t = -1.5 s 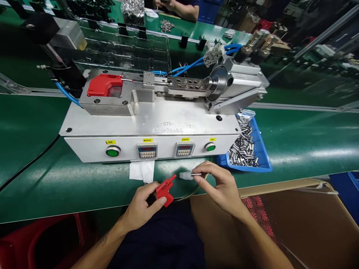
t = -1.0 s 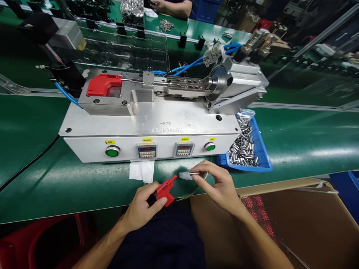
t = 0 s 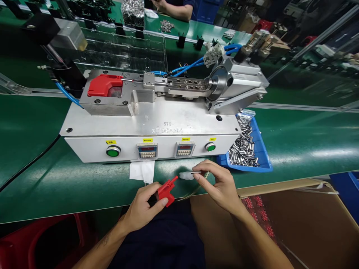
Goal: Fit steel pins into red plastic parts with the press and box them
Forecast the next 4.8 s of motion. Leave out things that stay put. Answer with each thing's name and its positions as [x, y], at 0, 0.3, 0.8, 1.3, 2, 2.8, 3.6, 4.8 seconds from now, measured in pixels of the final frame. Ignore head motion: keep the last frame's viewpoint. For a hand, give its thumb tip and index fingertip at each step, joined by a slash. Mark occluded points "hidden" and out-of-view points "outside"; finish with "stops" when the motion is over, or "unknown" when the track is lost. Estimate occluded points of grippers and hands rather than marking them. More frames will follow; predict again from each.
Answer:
red plastic gun-shaped part: [166, 191] [166, 191] [167, 190] [175, 188] [142, 186] [136, 178] [129, 175] [104, 81]
red plastic gun-shaped part: [104, 84] [104, 84] [104, 84] [104, 84] [104, 84] [104, 84] [128, 60] [189, 123]
steel pin: [196, 173] [196, 172] [204, 165] [211, 171] [204, 135] [122, 67] hidden hidden
left hand: [166, 196]/[163, 199] [166, 196]/[163, 198] [167, 193]/[164, 196] [177, 187]/[176, 193] [137, 188]/[143, 184] [129, 181]/[135, 172] [125, 179]/[131, 171] [88, 107]/[96, 99]
right hand: [195, 171]/[192, 172] [195, 170]/[193, 172] [202, 165]/[200, 164] [209, 173]/[207, 169] [207, 138]/[199, 129] [127, 66]/[120, 68] [143, 52]/[142, 60] [203, 128]/[195, 113]

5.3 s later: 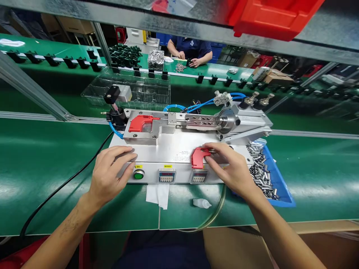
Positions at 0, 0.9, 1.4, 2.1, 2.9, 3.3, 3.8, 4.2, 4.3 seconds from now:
red plastic gun-shaped part: [199, 157] [197, 153] [197, 153] [214, 214] [201, 226] [185, 230] [185, 222] [187, 225] [187, 225]
white wiping cloth: [158, 195] [158, 195] [158, 195] [158, 195] [158, 195] [159, 195] [180, 229] stops
left hand: [130, 161]/[136, 155] [136, 173]/[139, 169] [170, 177]/[171, 170] [203, 224]/[211, 227] [147, 202]/[149, 197] [158, 202]/[160, 203] [177, 230]/[188, 219] [179, 232]/[189, 225] [178, 234]/[188, 226]
right hand: [208, 155]/[202, 146] [224, 171]/[225, 173] [227, 179]/[225, 181] [221, 224]/[212, 214] [198, 229]/[194, 228] [186, 227]/[181, 235] [184, 227]/[179, 228] [187, 227]/[184, 232] [187, 227]/[184, 232]

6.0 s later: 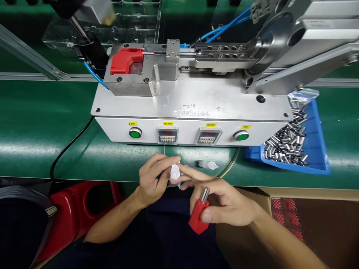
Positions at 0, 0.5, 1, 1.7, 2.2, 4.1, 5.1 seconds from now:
red plastic gun-shaped part: [199, 215] [195, 190] [190, 193] [179, 191] [176, 181] [155, 168] [46, 137]
white wiping cloth: [175, 173] [168, 173] [185, 197] [170, 182] [154, 181] [178, 187] [213, 201]
left hand: [171, 166]/[179, 161] [163, 166]/[169, 168] [188, 197]/[189, 194] [169, 176]/[169, 177] [150, 179]/[155, 181] [156, 164]/[164, 161] outside
right hand: [201, 219]/[197, 213] [201, 191]/[190, 190] [190, 198]/[189, 198] [176, 193]/[174, 195] [174, 180]/[173, 183] [193, 161]/[196, 163] [228, 192]/[210, 185]

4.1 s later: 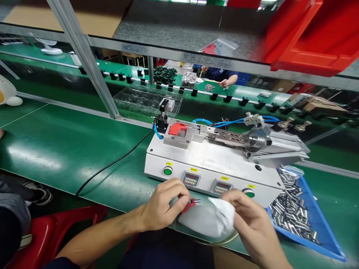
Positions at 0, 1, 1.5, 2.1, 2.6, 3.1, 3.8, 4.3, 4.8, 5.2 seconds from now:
red plastic gun-shaped part: [177, 129] [177, 129] [183, 128] [192, 218] [187, 225] [196, 254] [201, 249] [193, 228] [195, 224] [195, 225]
red plastic gun-shaped part: [188, 205] [100, 161] [75, 148] [75, 148] [75, 148] [75, 148] hidden hidden hidden hidden
white wiping cloth: [212, 217] [228, 240] [223, 244] [218, 248] [214, 235] [211, 229] [207, 229] [207, 220] [206, 231] [207, 234]
left hand: [189, 202]/[192, 201] [92, 128]/[86, 130] [181, 126]/[178, 128] [193, 206]/[188, 207] [188, 211]/[187, 217] [201, 240]/[195, 240] [204, 242]/[200, 238] [200, 235]/[197, 226] [192, 222]/[200, 219] [191, 222]/[200, 224]
right hand: [223, 201]/[218, 205] [240, 232]/[223, 232] unknown

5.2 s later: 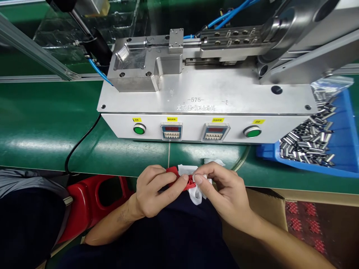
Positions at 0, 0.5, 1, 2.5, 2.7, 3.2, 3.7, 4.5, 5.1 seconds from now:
red plastic gun-shaped part: [181, 179] [180, 186] [179, 185] [175, 181] [175, 181] [175, 182] [175, 182] [176, 183] [167, 186]
white wiping cloth: [195, 187] [193, 185] [192, 177] [192, 178] [192, 178] [191, 181] [191, 181] [193, 182] [191, 184]
left hand: [178, 176]/[187, 177] [188, 188]/[188, 183] [187, 187]/[188, 181] [184, 192]/[180, 166] [183, 191]/[180, 167] [184, 192]/[181, 170] [184, 191]/[181, 170] [185, 194]/[180, 170] [176, 199]/[171, 171]
right hand: [195, 172]/[194, 177] [195, 176]/[193, 177] [195, 172]/[193, 178] [189, 172]/[188, 172] [188, 172]/[186, 172] [186, 172]/[187, 176] [186, 172]/[185, 173] [189, 171]/[188, 175] [190, 176]/[185, 178]

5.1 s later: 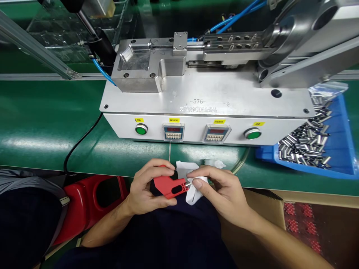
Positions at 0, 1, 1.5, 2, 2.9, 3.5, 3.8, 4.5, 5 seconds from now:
red plastic gun-shaped part: [169, 187] [176, 187] [175, 186] [175, 186] [175, 185] [170, 185] [168, 184] [165, 186] [178, 188]
white wiping cloth: [193, 185] [192, 182] [190, 181] [189, 180] [188, 179] [190, 180] [192, 180] [199, 186] [194, 185]
left hand: [178, 200]/[173, 172] [175, 187]/[183, 197] [175, 186]/[183, 198] [174, 184]/[182, 197] [175, 181]/[181, 196] [170, 172]/[180, 192] [169, 165]/[179, 193] [162, 168]/[178, 191] [183, 200]/[185, 183]
right hand: [192, 176]/[187, 179] [192, 174]/[188, 176] [191, 174]/[186, 176] [190, 175]/[184, 177] [189, 174]/[181, 177] [187, 174]/[187, 184] [188, 176]/[185, 175] [205, 173]/[201, 183] [190, 179]/[186, 177]

